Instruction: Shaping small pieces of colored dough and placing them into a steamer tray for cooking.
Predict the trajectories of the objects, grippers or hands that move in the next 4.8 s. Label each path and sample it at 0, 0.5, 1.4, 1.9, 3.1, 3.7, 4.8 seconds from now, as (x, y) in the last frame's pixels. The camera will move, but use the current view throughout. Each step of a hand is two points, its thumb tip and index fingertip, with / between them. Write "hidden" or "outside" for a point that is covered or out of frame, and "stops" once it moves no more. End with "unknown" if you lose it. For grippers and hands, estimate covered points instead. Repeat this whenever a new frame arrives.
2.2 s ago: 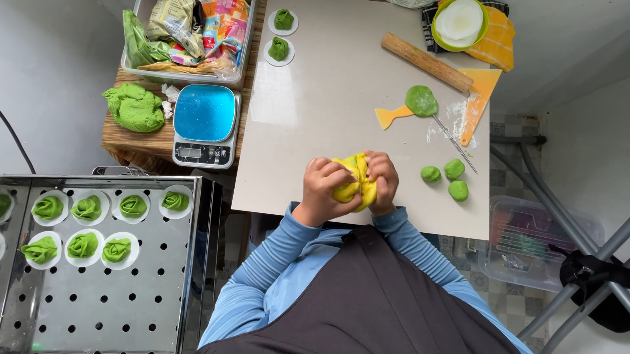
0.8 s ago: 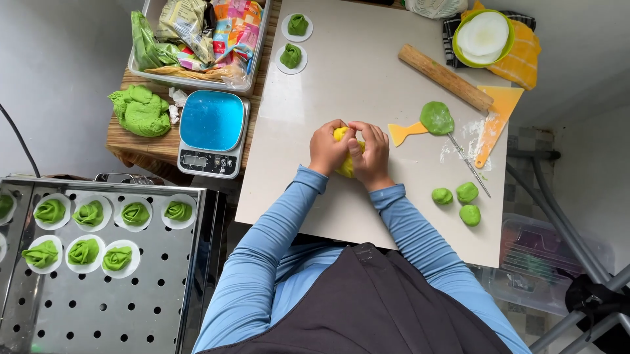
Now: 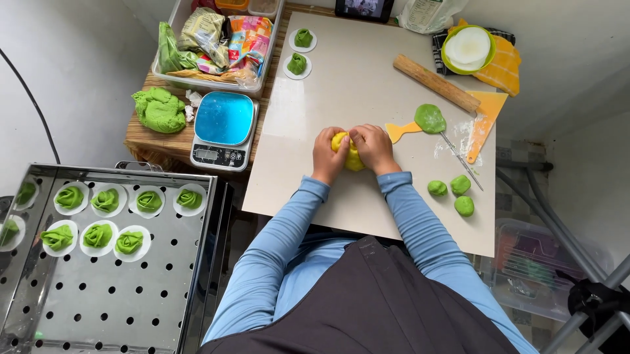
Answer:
yellow dough lump: (349, 152) (350, 172) (360, 162) (357, 157) (353, 154) (353, 155) (363, 151)
left hand: (347, 136)/(343, 133) (344, 155)/(345, 153) (359, 158)/(358, 135) (342, 174)/(350, 142) (353, 162)/(345, 145) stops
right hand: (347, 128)/(351, 138) (355, 154)/(361, 158) (367, 134)/(367, 126) (354, 176)/(355, 133) (352, 161)/(361, 149) (355, 166)/(359, 145) (486, 128)/(492, 127)

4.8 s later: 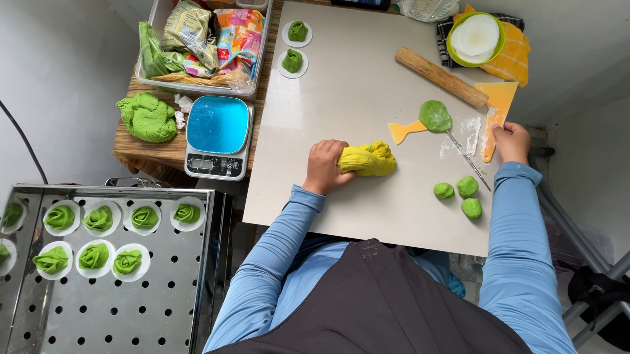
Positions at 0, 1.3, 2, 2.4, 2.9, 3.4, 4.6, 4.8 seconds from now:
yellow dough lump: (366, 159) (366, 159) (366, 159) (359, 160) (356, 160) (355, 157) (387, 152) (381, 150)
large orange dough scraper: (497, 109) (504, 93) (498, 88) (392, 146) (381, 153) (367, 150) (374, 141) (364, 151)
right hand: (493, 125)/(499, 124) (505, 117)/(499, 117) (495, 109)/(493, 107) (419, 148)/(423, 157) (400, 147)/(409, 153) (392, 152)/(394, 154) (347, 153)/(351, 153) (355, 149)/(356, 153)

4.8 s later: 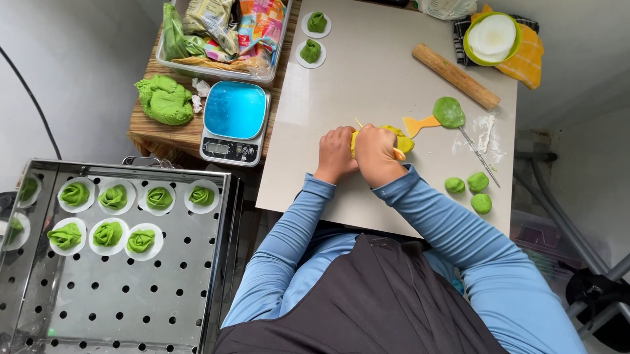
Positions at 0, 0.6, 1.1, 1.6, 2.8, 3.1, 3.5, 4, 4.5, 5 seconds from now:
yellow dough lump: (396, 141) (377, 143) (365, 144) (364, 143) (363, 145) (369, 143) (365, 142) (382, 137) (386, 141) (387, 139)
large orange dough scraper: (378, 141) (382, 146) (377, 137) (375, 129) (391, 145) (379, 148) (376, 143) (371, 139) (532, 110) (525, 97)
right hand: (370, 138)/(370, 142) (383, 185)/(430, 166) (398, 135)/(387, 152) (397, 110)/(388, 130) (435, 149)/(415, 161) (407, 150)/(392, 165) (395, 138)/(386, 151) (380, 136)/(374, 150) (603, 129)/(591, 123) (559, 111)/(545, 105)

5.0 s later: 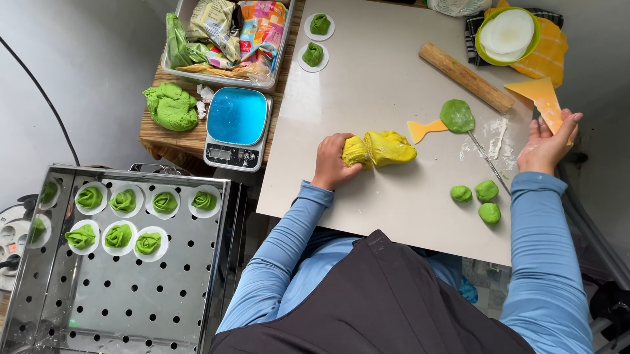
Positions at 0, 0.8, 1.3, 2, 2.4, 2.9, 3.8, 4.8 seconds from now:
yellow dough lump: (388, 148) (391, 149) (390, 133) (389, 147) (385, 174) (387, 192) (386, 207) (389, 167)
yellow dough lump: (354, 151) (356, 152) (336, 142) (338, 147) (341, 146) (344, 145) stops
large orange dough scraper: (543, 101) (521, 114) stops
left hand: (360, 165)/(353, 138) (364, 164)/(354, 138) (341, 151)/(324, 130) (345, 154)/(330, 132) (346, 154)/(332, 132) (353, 155)/(338, 132) stops
right hand: (580, 118)/(566, 109) (450, 136)/(454, 124) (356, 136)/(372, 127) (366, 146)/(382, 148) (357, 179)/(368, 170) (360, 188)/(370, 187) (362, 205)/(373, 200) (350, 173)/(368, 167)

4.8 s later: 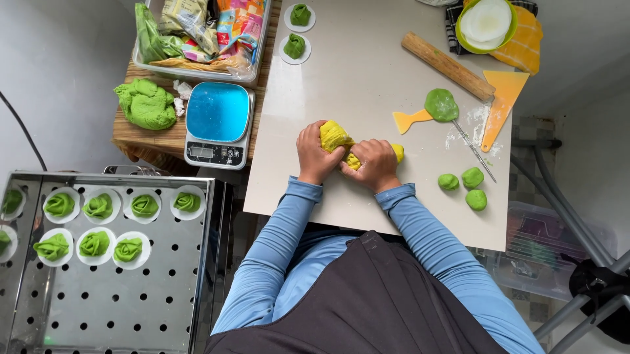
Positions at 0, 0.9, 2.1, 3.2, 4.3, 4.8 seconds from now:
yellow dough lump: (376, 156) (379, 179) (385, 181) (386, 213) (390, 211) (372, 212)
yellow dough lump: (335, 137) (334, 137) (351, 103) (357, 109) stops
left hand: (341, 147)/(326, 123) (342, 145)/(325, 123) (366, 103)/(332, 91) (395, 220)/(393, 201) (387, 240)/(382, 180) (396, 234)/(390, 193)
right hand: (337, 164)/(355, 157) (343, 185)/(353, 176) (348, 193)/(356, 175) (403, 213)/(377, 207) (424, 186)/(405, 200) (412, 215)/(394, 170)

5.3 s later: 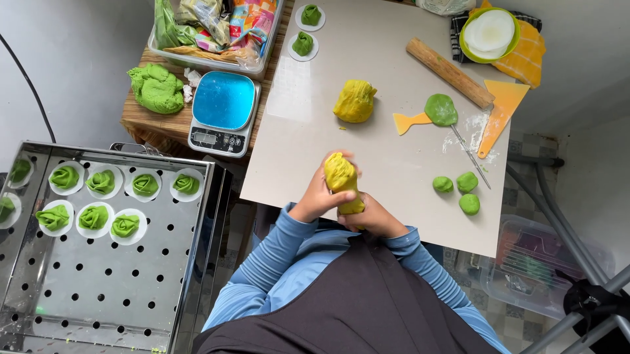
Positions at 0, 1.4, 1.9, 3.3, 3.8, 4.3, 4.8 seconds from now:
yellow dough lump: (344, 182) (363, 199) (360, 195) (362, 188) stops
left hand: (357, 198)/(351, 154) (355, 204)/(358, 186) (358, 200)/(356, 192) (358, 195)/(357, 184) stops
right hand: (338, 221)/(339, 212) (362, 205)/(363, 187) (355, 197)/(361, 182) (358, 190)/(368, 180) (362, 190)/(368, 179) stops

